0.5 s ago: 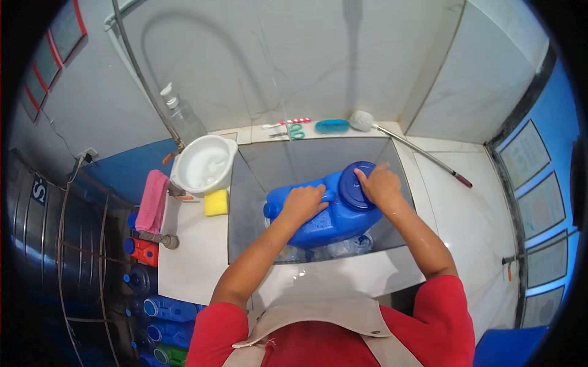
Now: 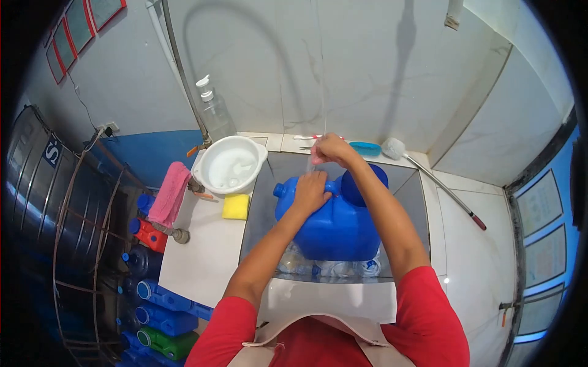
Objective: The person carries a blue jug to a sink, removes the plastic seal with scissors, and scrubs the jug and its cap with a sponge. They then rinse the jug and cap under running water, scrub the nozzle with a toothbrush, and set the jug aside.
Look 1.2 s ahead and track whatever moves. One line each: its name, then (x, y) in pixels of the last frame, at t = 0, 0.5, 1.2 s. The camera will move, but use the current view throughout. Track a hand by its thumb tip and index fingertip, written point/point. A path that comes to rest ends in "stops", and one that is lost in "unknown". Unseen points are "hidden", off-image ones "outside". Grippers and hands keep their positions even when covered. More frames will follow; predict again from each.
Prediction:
large blue water jug with dark blue lid: (334, 218) (334, 224) (360, 241)
small pink cap: (317, 158) (329, 152) (410, 238)
left hand: (331, 192)/(325, 180) (336, 208)/(331, 199) (357, 224)/(354, 213)
right hand: (315, 144)/(313, 151) (330, 146)/(329, 153) (415, 237)/(407, 233)

